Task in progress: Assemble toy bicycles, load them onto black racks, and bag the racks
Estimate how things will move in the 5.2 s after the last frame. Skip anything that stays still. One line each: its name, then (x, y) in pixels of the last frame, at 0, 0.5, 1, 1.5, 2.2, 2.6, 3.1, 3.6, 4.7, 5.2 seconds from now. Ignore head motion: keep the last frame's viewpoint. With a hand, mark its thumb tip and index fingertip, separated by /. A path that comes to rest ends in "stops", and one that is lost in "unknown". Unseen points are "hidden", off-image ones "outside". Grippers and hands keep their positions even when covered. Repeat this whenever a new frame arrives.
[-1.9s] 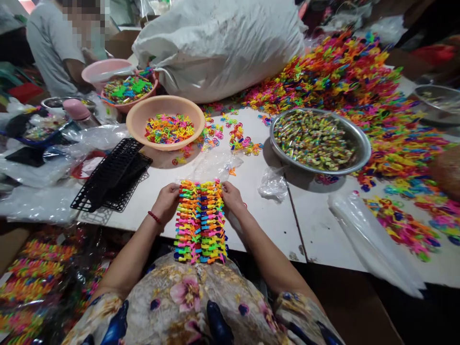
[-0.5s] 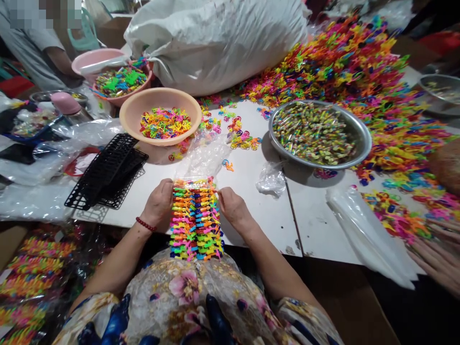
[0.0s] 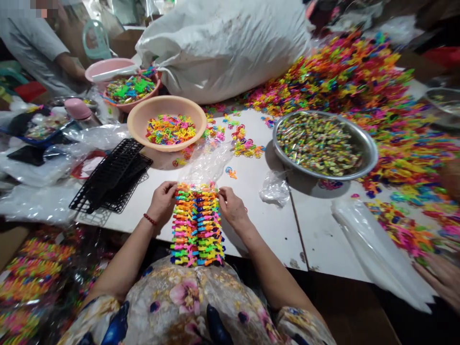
clear plastic bag: (206, 166) (205, 171) (205, 175) (206, 170) (205, 170) (205, 170) (203, 169) (199, 175) (199, 172) (194, 178)
left hand: (177, 187)/(177, 187) (176, 201)/(177, 206) (171, 217)/(175, 217) (178, 199)/(179, 203) (180, 197)/(179, 200) (181, 200)/(181, 204) (181, 196)/(183, 198) (168, 215)/(173, 217) (175, 208)/(176, 213) (171, 218)/(170, 226)
right hand: (219, 197)/(217, 192) (223, 203)/(223, 209) (222, 221)/(220, 226) (221, 206)/(216, 205) (206, 202)/(205, 196) (212, 197)/(208, 200) (208, 197)/(207, 202) (208, 216)/(207, 219) (213, 208)/(217, 202) (220, 213)/(214, 211)

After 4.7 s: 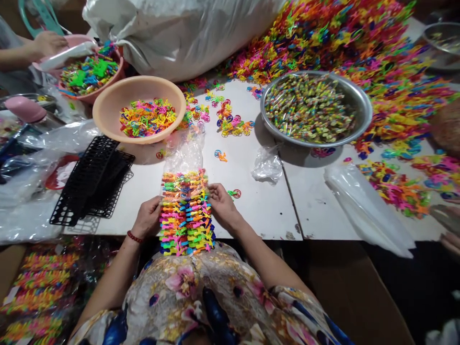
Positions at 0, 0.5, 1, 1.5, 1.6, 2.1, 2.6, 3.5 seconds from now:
clear plastic bag: (185, 161) (180, 169) (179, 166) (175, 168) (176, 168) (187, 171) (187, 168) (187, 178)
left hand: (165, 202)/(168, 207) (163, 215)/(163, 222) (150, 210)/(155, 199) (204, 218)/(207, 197) (204, 219)/(206, 197) (164, 212)/(169, 204) (168, 206)/(174, 197) (163, 218)/(166, 224)
right hand: (205, 196)/(208, 190) (212, 200)/(206, 200) (202, 189)/(205, 189) (203, 185)/(199, 186) (204, 186)/(200, 187) (210, 211)/(208, 213) (179, 194)/(172, 199) (199, 210)/(193, 215)

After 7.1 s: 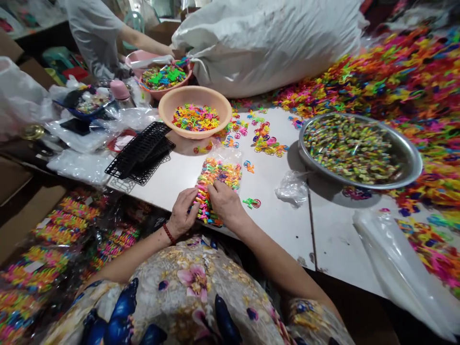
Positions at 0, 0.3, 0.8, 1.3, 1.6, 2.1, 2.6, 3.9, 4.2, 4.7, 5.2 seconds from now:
rack of colorful toy bicycles: (218, 190) (219, 187) (224, 191) (221, 187) (219, 192) (218, 192) (202, 175) (185, 168) (189, 166) (199, 168) (203, 166)
clear plastic bag: (221, 173) (217, 172) (218, 176) (213, 179) (212, 184) (217, 187) (202, 175) (180, 167) (184, 166) (195, 167) (199, 165)
left hand: (198, 205)/(201, 191) (197, 201)/(200, 189) (198, 202)/(201, 190) (201, 205)/(201, 188) (202, 220)/(197, 198) (191, 200)/(197, 198) (185, 200)/(186, 204) (203, 186)/(193, 167) (205, 184)/(194, 165) (206, 184)/(198, 163) (187, 187)/(183, 174)
right hand: (212, 192)/(208, 193) (204, 184)/(204, 188) (202, 179)/(205, 182) (200, 203)/(199, 206) (211, 223)/(204, 219) (192, 229)/(187, 222) (195, 208)/(192, 212) (207, 172)/(202, 177) (215, 170)/(210, 175) (215, 200)/(212, 205) (200, 188)/(194, 184)

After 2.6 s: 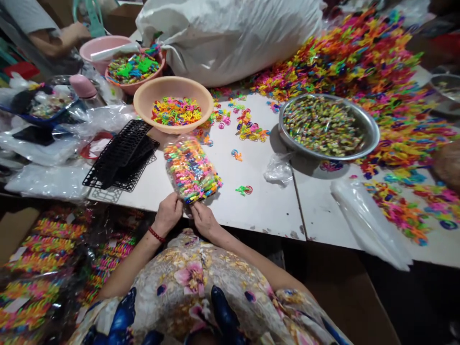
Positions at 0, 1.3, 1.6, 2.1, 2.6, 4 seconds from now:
rack of colorful toy bicycles: (192, 171) (150, 169) (151, 168) (174, 162) (174, 161) (160, 164)
clear plastic bag: (192, 171) (168, 167) (172, 164) (184, 164) (188, 161) (184, 172)
left hand: (178, 199)/(180, 203) (195, 182)/(181, 164) (197, 180)/(182, 162) (198, 180)/(187, 159) (178, 186)/(172, 174) (168, 214)/(173, 219)
right hand: (191, 205)/(188, 211) (197, 168)/(192, 173) (205, 164)/(201, 170) (210, 194)/(207, 200) (193, 185)/(186, 181) (173, 198)/(166, 192)

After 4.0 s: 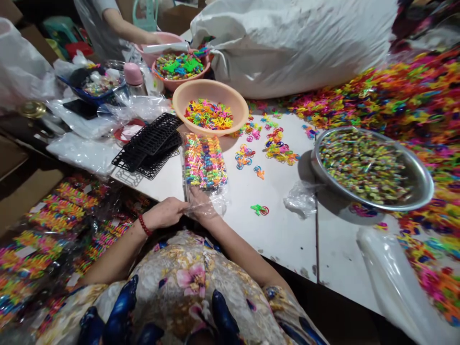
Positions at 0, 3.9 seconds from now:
left hand: (181, 212)/(185, 218) (119, 120)/(121, 124)

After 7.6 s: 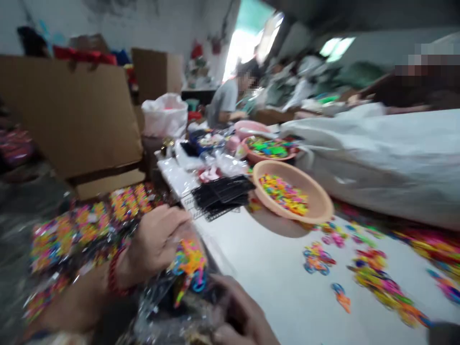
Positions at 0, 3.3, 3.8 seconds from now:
rack of colorful toy bicycles: (188, 268) hidden (166, 222)
clear plastic bag: (180, 285) hidden (166, 222)
right hand: (216, 327)/(209, 275) (205, 244)/(197, 231) (203, 242)/(197, 229)

